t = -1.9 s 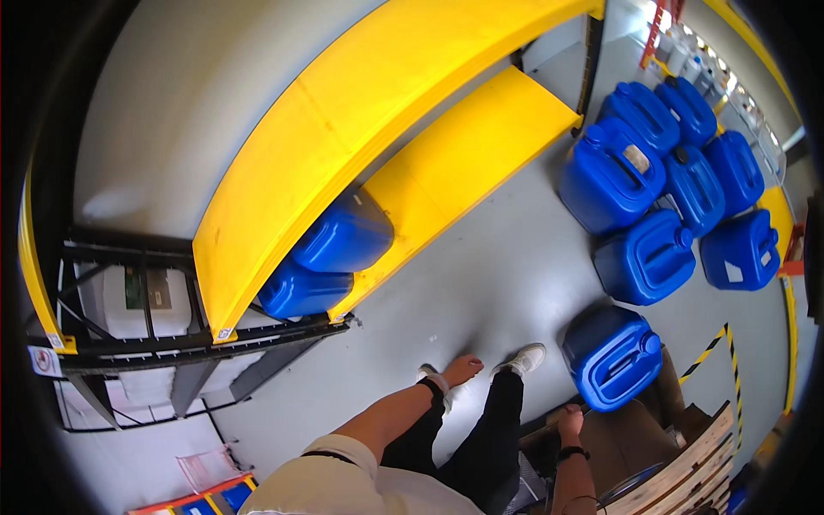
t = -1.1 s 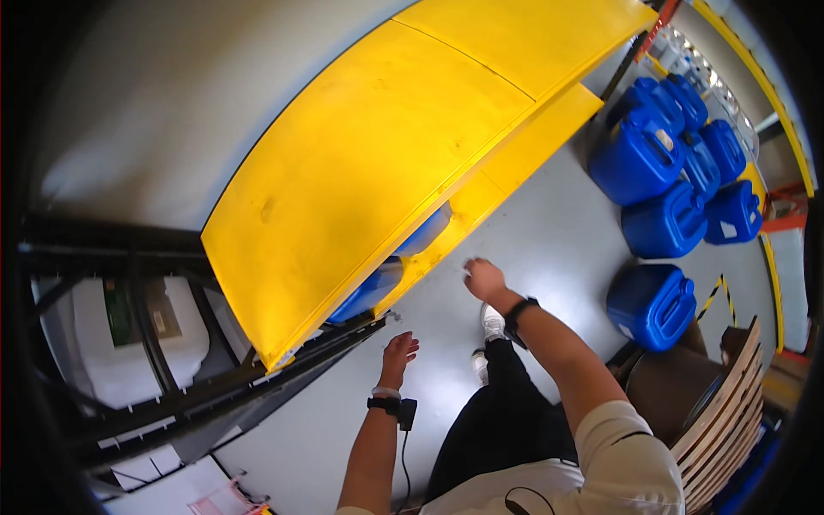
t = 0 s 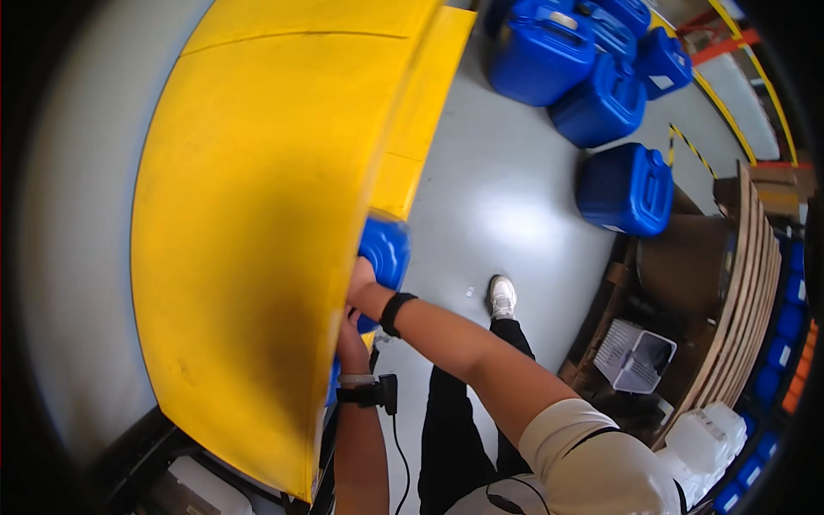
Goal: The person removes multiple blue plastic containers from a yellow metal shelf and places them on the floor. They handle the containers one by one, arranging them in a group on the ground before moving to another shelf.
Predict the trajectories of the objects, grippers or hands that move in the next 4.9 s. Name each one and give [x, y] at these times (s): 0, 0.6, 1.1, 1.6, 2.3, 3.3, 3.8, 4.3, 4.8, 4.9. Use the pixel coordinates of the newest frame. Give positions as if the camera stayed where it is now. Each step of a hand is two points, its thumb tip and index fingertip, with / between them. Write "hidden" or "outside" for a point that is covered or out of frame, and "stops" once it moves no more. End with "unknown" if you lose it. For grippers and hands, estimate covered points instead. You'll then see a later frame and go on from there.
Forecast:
blue jerrycan with dark cap: [381, 264] [538, 269] [609, 278] [595, 279] [606, 280] stops
blue jerrycan with dark cap and stickers: [330, 349] [330, 349] [330, 349] [330, 349] [335, 339] [513, 224] [569, 167] [570, 174] stops
left hand: [344, 302]/[336, 289] [545, 297]/[533, 288] [544, 320]/[538, 315] [387, 355]/[378, 355] [301, 380]/[289, 380] [527, 263]/[511, 253] [576, 195]/[569, 186] [580, 192]/[575, 189] [583, 234]/[574, 231] [575, 256]/[564, 251]
right hand: [334, 278]/[332, 268] [538, 298]/[540, 289] [608, 294]/[609, 295] [601, 301]/[603, 303] [389, 338]/[380, 332] [506, 239]/[515, 237] [572, 170]/[577, 173] [573, 179]/[577, 181] [594, 214]/[594, 212] [605, 244]/[604, 240]

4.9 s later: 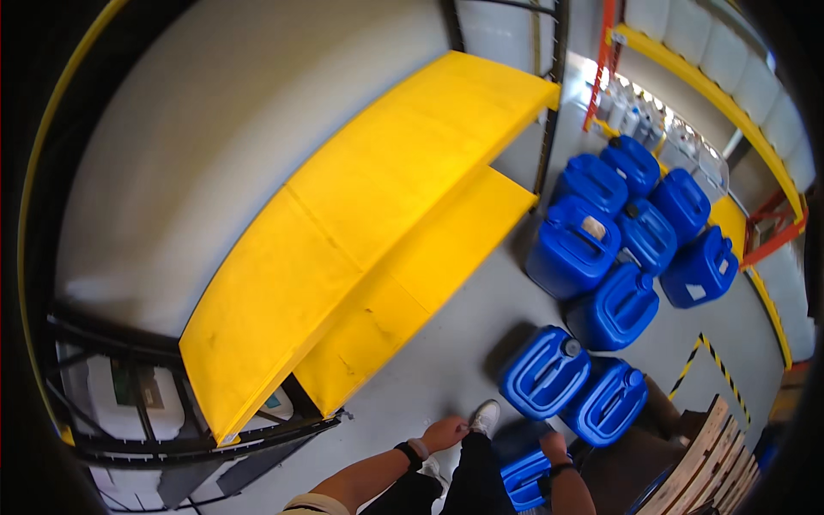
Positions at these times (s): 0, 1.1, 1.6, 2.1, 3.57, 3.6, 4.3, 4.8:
left hand: [468, 431]/[467, 425] outside/[332, 509] outside outside outside outside outside outside
right hand: [539, 439]/[543, 436] [505, 468]/[508, 468] [516, 480]/[518, 482] [470, 466]/[475, 469] [287, 497]/[290, 497] [283, 497]/[286, 497] [262, 490]/[265, 486] [260, 502]/[262, 502]

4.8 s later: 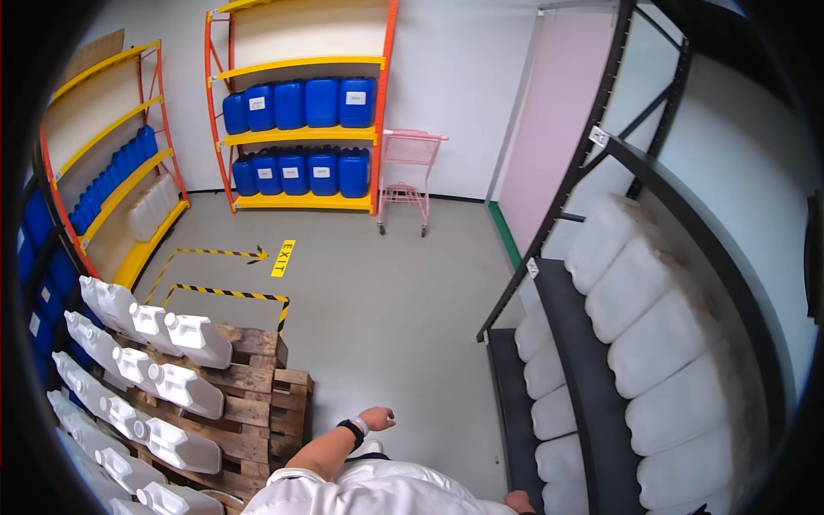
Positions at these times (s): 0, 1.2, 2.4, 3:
left hand: [395, 424]/[392, 418] [336, 291]/[332, 294] [299, 207]/[297, 211] [315, 149]/[315, 150]
right hand: [506, 497]/[505, 500] [452, 317]/[455, 321] [372, 204]/[375, 207] [351, 106]/[352, 106]

